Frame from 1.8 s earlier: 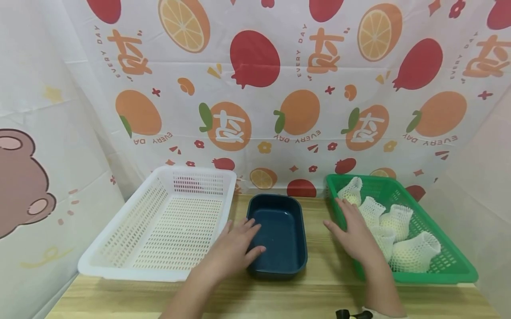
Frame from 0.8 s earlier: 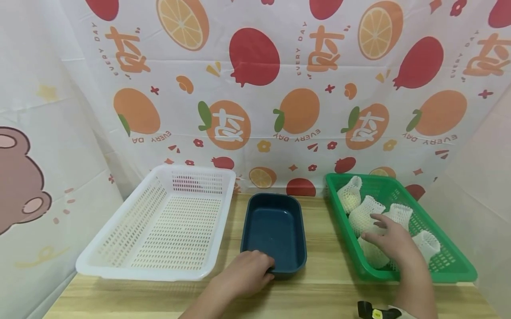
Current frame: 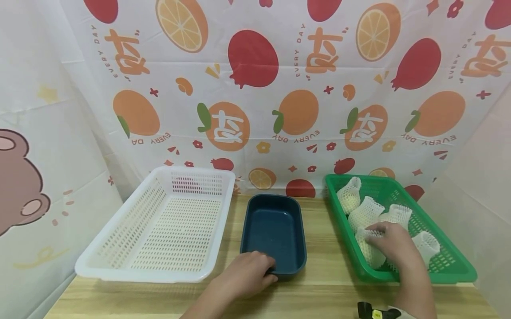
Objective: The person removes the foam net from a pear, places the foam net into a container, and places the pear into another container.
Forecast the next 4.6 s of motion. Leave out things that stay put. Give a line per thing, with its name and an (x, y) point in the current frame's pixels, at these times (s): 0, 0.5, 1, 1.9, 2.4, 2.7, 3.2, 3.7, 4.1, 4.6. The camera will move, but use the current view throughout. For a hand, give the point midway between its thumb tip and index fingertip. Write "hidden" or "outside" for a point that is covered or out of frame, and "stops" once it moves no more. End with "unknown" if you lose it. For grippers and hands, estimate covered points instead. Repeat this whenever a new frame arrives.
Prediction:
yellow pear: (372, 252) (372, 248) (370, 246) (368, 229) (351, 227) (330, 232) (307, 246) (301, 250) (284, 258) (287, 273)
white foam net: (370, 246) (372, 242) (369, 241) (371, 227) (356, 226) (335, 233) (312, 247) (306, 251) (287, 257) (292, 270)
left hand: (262, 282) (277, 281) (278, 279) (284, 263) (286, 249) (282, 240) (282, 239) (283, 242) (269, 249) (271, 264)
right hand: (355, 236) (352, 241) (354, 244) (355, 225) (334, 225) (313, 234) (291, 245) (281, 249) (266, 256) (266, 272)

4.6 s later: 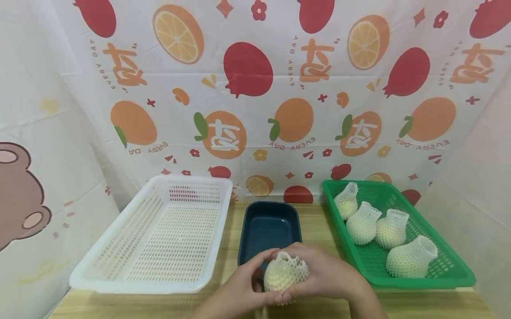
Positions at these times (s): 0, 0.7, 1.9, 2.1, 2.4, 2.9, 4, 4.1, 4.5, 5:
yellow pear: (283, 279) (284, 293) (283, 300) stops
white foam net: (286, 276) (285, 288) (282, 293) stops
left hand: (269, 272) (272, 287) (268, 294) (268, 292) (269, 290) (269, 287) (270, 286) stops
right hand: (264, 280) (265, 295) (261, 297) (261, 295) (261, 294) (265, 288) (262, 278) (262, 278) stops

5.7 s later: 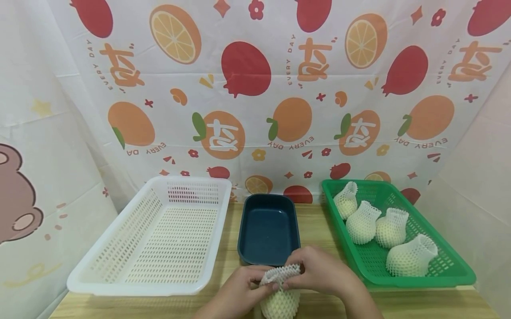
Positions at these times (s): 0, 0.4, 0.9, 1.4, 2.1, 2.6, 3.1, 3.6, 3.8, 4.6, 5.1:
white foam net: (280, 291) (280, 291) (280, 291) (281, 291) (280, 287) (280, 287) (280, 285) (279, 281) (279, 278) (278, 274) (278, 272)
left hand: (268, 284) (270, 286) (269, 289) (269, 283) (270, 284) (270, 281) (267, 279) (265, 277) (267, 278) (262, 272) (259, 270)
right hand: (271, 286) (269, 285) (267, 287) (269, 288) (267, 282) (267, 280) (266, 281) (265, 278) stops

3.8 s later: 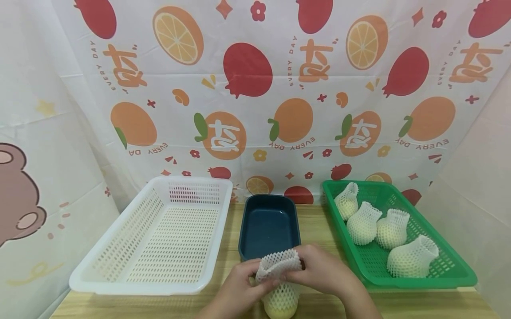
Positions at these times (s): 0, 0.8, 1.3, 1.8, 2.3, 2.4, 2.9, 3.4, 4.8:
white foam net: (279, 278) (279, 274) (279, 272) (277, 267) (277, 256) (276, 254) (273, 250) (273, 243) (271, 244)
left hand: (267, 277) (262, 272) (259, 270) (259, 267) (254, 260) (252, 259) (245, 250) (247, 245) (250, 241)
right hand: (267, 275) (265, 276) (264, 276) (265, 269) (267, 258) (268, 256) (270, 253) (273, 240) (266, 232)

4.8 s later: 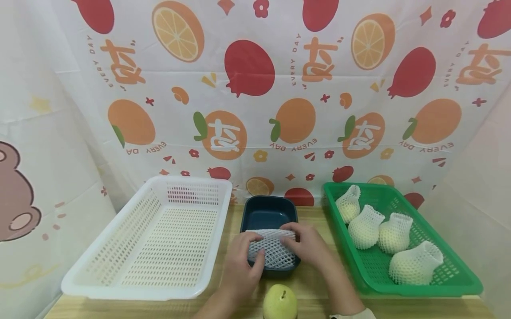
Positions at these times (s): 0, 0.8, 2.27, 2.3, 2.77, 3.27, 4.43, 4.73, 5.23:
pear wrapped in white foam net: (414, 265) (414, 265) (414, 265) (414, 265) (414, 265) (414, 265) (414, 265) (414, 265) (417, 280)
left hand: (249, 245) (259, 266) (286, 304) stops
right hand: (266, 235) (262, 243) (344, 213) (347, 213) (353, 227) (342, 237) unknown

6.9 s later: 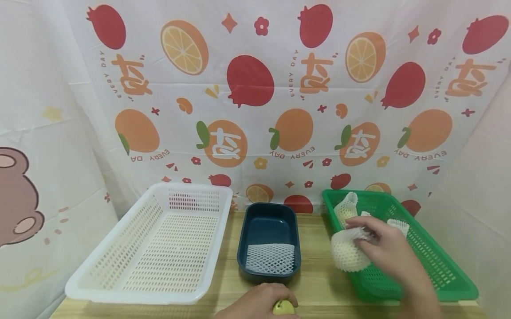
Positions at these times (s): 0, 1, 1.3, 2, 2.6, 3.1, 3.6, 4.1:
pear wrapped in white foam net: (350, 250) (308, 298) (302, 301) (297, 299) stops
left hand: (284, 314) (276, 299) (274, 300) (276, 286) stops
right hand: (339, 233) (283, 279) (276, 281) (269, 272) (265, 278) (273, 277) (284, 289) (287, 287)

